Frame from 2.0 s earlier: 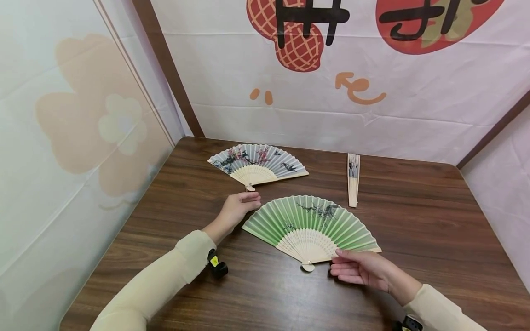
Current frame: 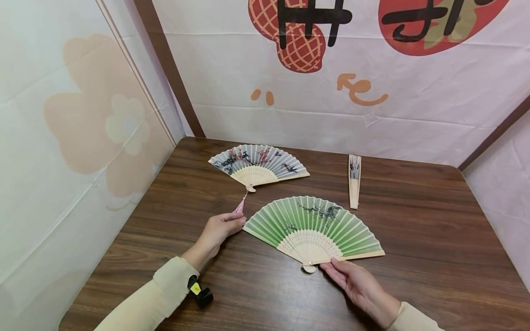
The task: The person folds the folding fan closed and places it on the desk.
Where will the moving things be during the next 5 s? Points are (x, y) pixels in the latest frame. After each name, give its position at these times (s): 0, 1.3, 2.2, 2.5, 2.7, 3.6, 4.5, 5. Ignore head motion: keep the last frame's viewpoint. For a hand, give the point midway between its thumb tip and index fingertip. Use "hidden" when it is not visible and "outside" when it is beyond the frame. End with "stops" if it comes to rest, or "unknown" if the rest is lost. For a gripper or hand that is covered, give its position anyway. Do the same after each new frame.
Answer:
green folding fan: (311, 229) (309, 219) (305, 190) (308, 178) stops
left hand: (233, 218) (232, 214) (228, 190) (230, 177) (232, 173) (235, 167) (236, 166) (238, 165)
right hand: (320, 260) (318, 252) (314, 225) (316, 212) (317, 207) (317, 204) stops

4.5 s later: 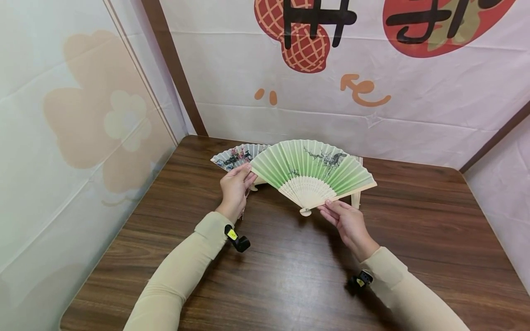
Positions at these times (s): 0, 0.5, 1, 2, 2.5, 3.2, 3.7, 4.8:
green folding fan: (310, 175) (309, 176) (309, 178) (308, 183) (308, 185) (307, 187) (306, 190) (304, 194)
left hand: (239, 164) (241, 164) (243, 163) (247, 164) (249, 164) (252, 165) (253, 166) (258, 167)
right hand: (316, 203) (316, 203) (315, 204) (313, 207) (313, 209) (310, 211) (308, 212) (304, 215)

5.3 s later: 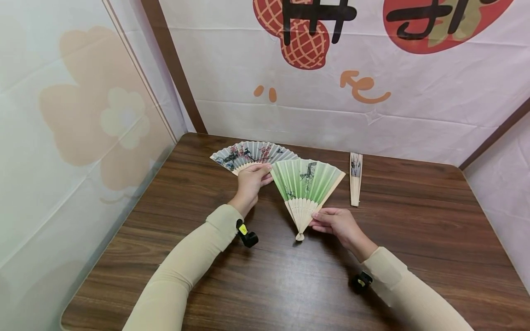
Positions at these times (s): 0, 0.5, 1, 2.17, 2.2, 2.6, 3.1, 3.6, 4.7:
green folding fan: (304, 193) (304, 195) (305, 196) (303, 199) (303, 199) (303, 200) stops
left hand: (260, 166) (262, 167) (264, 167) (266, 167) (267, 167) (267, 168) (269, 169) (269, 170) (273, 171)
right hand: (302, 215) (303, 215) (303, 217) (299, 219) (299, 219) (298, 219) (298, 221) (297, 222) (294, 224)

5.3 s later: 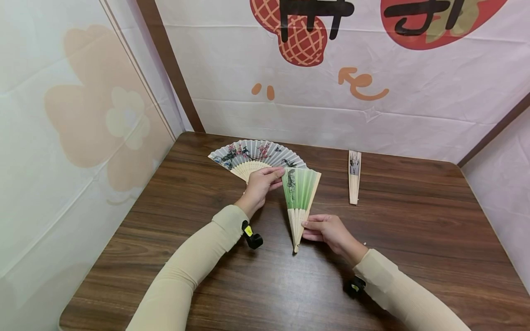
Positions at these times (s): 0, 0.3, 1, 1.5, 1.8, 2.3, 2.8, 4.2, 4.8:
left hand: (273, 170) (275, 171) (276, 173) (277, 174) (278, 174) (280, 175) (281, 175) (291, 195) (292, 196)
right hand: (291, 223) (290, 224) (288, 227) (287, 227) (287, 228) (285, 228) (285, 228) (292, 212) (292, 212)

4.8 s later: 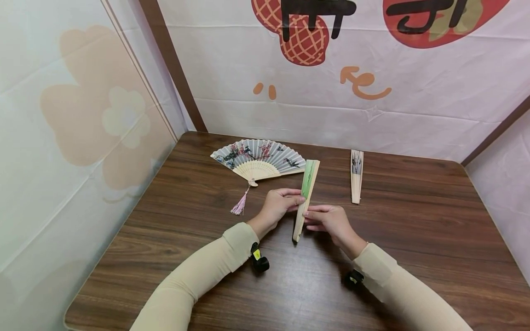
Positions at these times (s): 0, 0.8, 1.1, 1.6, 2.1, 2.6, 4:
green folding fan: (306, 197) (314, 185) (315, 181) (319, 171) stops
left hand: (294, 195) (295, 198) (297, 195) (303, 184) (305, 181) (306, 183) (290, 171)
right hand: (294, 211) (303, 198) (304, 193) (307, 188) (309, 185) (310, 185) (295, 176)

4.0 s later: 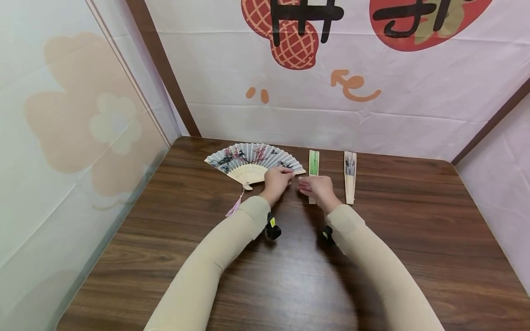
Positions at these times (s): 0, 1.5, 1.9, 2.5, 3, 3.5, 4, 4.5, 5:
left hand: (284, 174) (225, 157) (204, 158) (195, 158) stops
right hand: (289, 178) (264, 176) (262, 177) stops

